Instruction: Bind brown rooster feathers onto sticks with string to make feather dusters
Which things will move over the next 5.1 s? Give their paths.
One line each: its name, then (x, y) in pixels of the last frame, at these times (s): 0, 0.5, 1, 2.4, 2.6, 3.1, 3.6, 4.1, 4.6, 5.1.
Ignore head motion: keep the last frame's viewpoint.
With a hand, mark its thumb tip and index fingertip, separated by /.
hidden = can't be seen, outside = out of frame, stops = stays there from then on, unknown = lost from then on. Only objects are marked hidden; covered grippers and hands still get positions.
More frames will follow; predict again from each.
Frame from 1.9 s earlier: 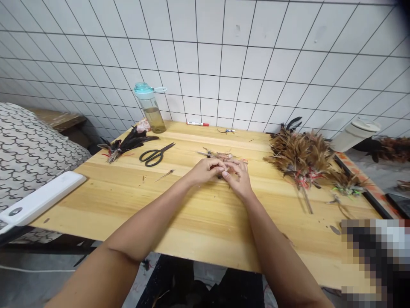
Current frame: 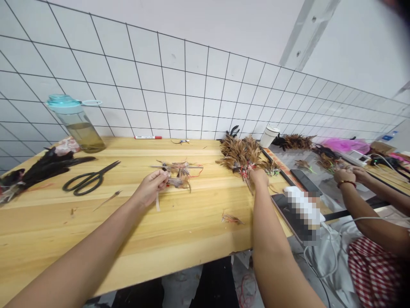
long brown feather duster with green and red ties: (245, 153) (251, 144) (259, 131) (172, 151) (171, 154) (160, 148) (170, 148) (190, 139) (167, 138) (173, 136)
pale piece of binding string: (158, 198) (158, 201) (165, 206) (165, 205) (166, 205) (169, 196) (172, 188) (174, 180) (178, 181) (181, 182)
small tangle of string and feather scraps: (178, 182) (179, 182) (177, 184) (144, 189) stops
left hand: (170, 174)/(165, 181) (175, 177)/(169, 184) (183, 180)/(177, 187) (181, 181)/(175, 182) (180, 182)/(173, 182) (176, 180)/(169, 182) (178, 179)/(175, 180) (178, 179)/(174, 177) (182, 184)/(179, 189) (187, 187)/(182, 186)

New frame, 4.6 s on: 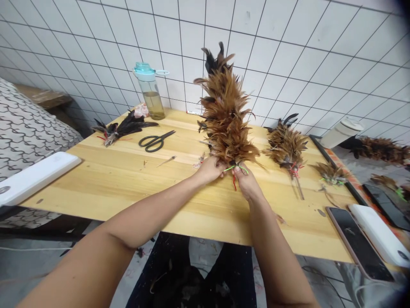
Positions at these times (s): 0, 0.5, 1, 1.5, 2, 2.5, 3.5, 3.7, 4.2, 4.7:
long brown feather duster with green and red ties: (225, 115) (231, 114) (239, 119) (211, 137) (185, 163) (180, 170) (233, 117) (233, 112) (213, 111) (211, 131)
pale piece of binding string: (226, 162) (230, 164) (234, 166) (235, 165) (224, 165) (217, 162) (204, 186) (206, 185) (209, 191) (224, 173)
left hand: (230, 165)/(226, 169) (234, 170)/(229, 168) (230, 166)/(226, 170) (234, 164)/(228, 167) (223, 154)/(222, 158) (224, 151)/(216, 156) (220, 168)/(221, 165) (224, 168)/(226, 164) (230, 170)/(228, 171) (221, 179)/(217, 182)
right hand: (232, 166)/(235, 171) (233, 164)/(234, 169) (249, 165)/(244, 165) (242, 168)/(239, 166) (230, 173)/(226, 172) (225, 174)/(220, 172) (232, 165)/(234, 173) (231, 164)/(232, 175) (228, 167)/(227, 171) (236, 167)/(230, 164)

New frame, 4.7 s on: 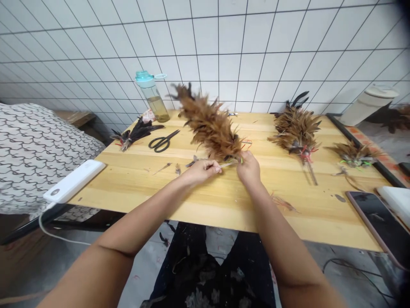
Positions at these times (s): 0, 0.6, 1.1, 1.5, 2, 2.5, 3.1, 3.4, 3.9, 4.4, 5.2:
long brown feather duster with green and red ties: (210, 125) (194, 151) (191, 169) (192, 170) (191, 174) (191, 178) (192, 171) (194, 168) (192, 165) stops
left hand: (223, 170)/(220, 173) (223, 164)/(219, 168) (221, 159)/(227, 161) (226, 159)/(231, 160) (227, 164)/(233, 161) (231, 162)/(228, 159) (231, 160)/(230, 161) (234, 168)/(232, 169) (230, 167)/(227, 167) (229, 166)/(226, 166) (227, 166)/(225, 166)
right hand: (239, 158)/(233, 155) (232, 163)/(229, 163) (232, 168)/(232, 169) (233, 166)/(229, 165) (236, 165)/(229, 165) (234, 165)/(228, 167) (234, 165)/(228, 163) (234, 164)/(228, 162) (236, 163)/(235, 162) (221, 175)/(230, 174) (234, 180)/(235, 178)

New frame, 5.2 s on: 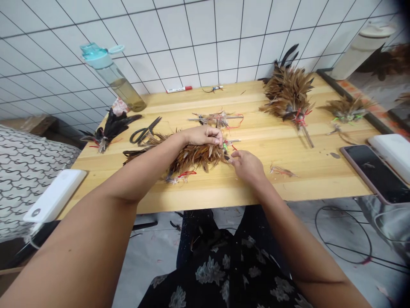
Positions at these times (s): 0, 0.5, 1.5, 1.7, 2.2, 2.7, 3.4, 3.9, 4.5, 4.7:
long brown feather duster with green and red ties: (183, 156) (181, 156) (180, 157) (179, 159) (182, 160) (185, 160) (186, 164) (189, 161) stops
left hand: (221, 146)/(220, 146) (222, 153)/(220, 155) (223, 153)/(221, 154) (221, 158)/(221, 154) (215, 148)/(218, 142) (221, 148)/(217, 136) (225, 157)/(229, 150) (220, 142)/(225, 139) (218, 138)/(217, 141) (220, 134)/(219, 137)
right hand: (231, 159)/(232, 157) (208, 169)/(207, 165) (216, 166)/(216, 164) (218, 165)/(216, 162) (220, 164)/(218, 161) (215, 159)/(216, 156) (223, 161)/(223, 163) (224, 161)/(221, 158) (229, 163)/(225, 164) (230, 165)/(226, 165)

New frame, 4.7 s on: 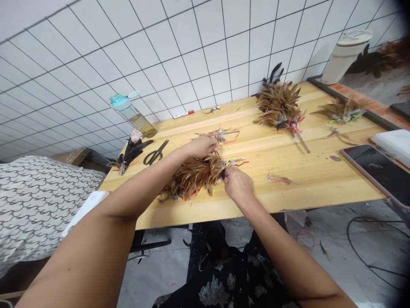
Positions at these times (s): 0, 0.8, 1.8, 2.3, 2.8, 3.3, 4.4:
pale piece of binding string: (222, 162) (223, 162) (226, 172) (228, 170) (224, 170) (226, 167) (226, 166)
left hand: (216, 149)/(215, 152) (218, 157)/(215, 155) (226, 171)/(225, 171) (224, 169)/(226, 170) (226, 170)/(225, 172) (225, 169)/(225, 166) (225, 168)/(225, 163)
right hand: (228, 177)/(225, 177) (229, 176)/(225, 175) (227, 172)/(227, 172) (229, 174)/(230, 178) (219, 170)/(225, 174) (228, 166)/(228, 164) (231, 167)/(229, 167)

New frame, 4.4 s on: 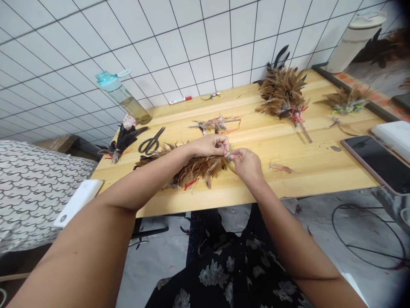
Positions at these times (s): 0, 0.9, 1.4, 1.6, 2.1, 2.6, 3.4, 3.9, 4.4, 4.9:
left hand: (227, 156)/(227, 152) (226, 158)/(228, 156) (227, 158)/(228, 155) (228, 155)/(231, 153) (228, 151)/(229, 152) (227, 150)/(228, 152) (229, 152)/(226, 153) (227, 150)/(228, 152) (220, 147)/(225, 149) (223, 147)/(226, 150)
right hand: (233, 156)/(230, 156) (230, 157)/(228, 157) (230, 156)/(229, 156) (231, 155)/(230, 155) (230, 154)/(229, 153) (230, 153)/(229, 153) (230, 153)/(229, 154) (239, 154)/(236, 155) (237, 162)/(236, 164) (234, 167)/(238, 165)

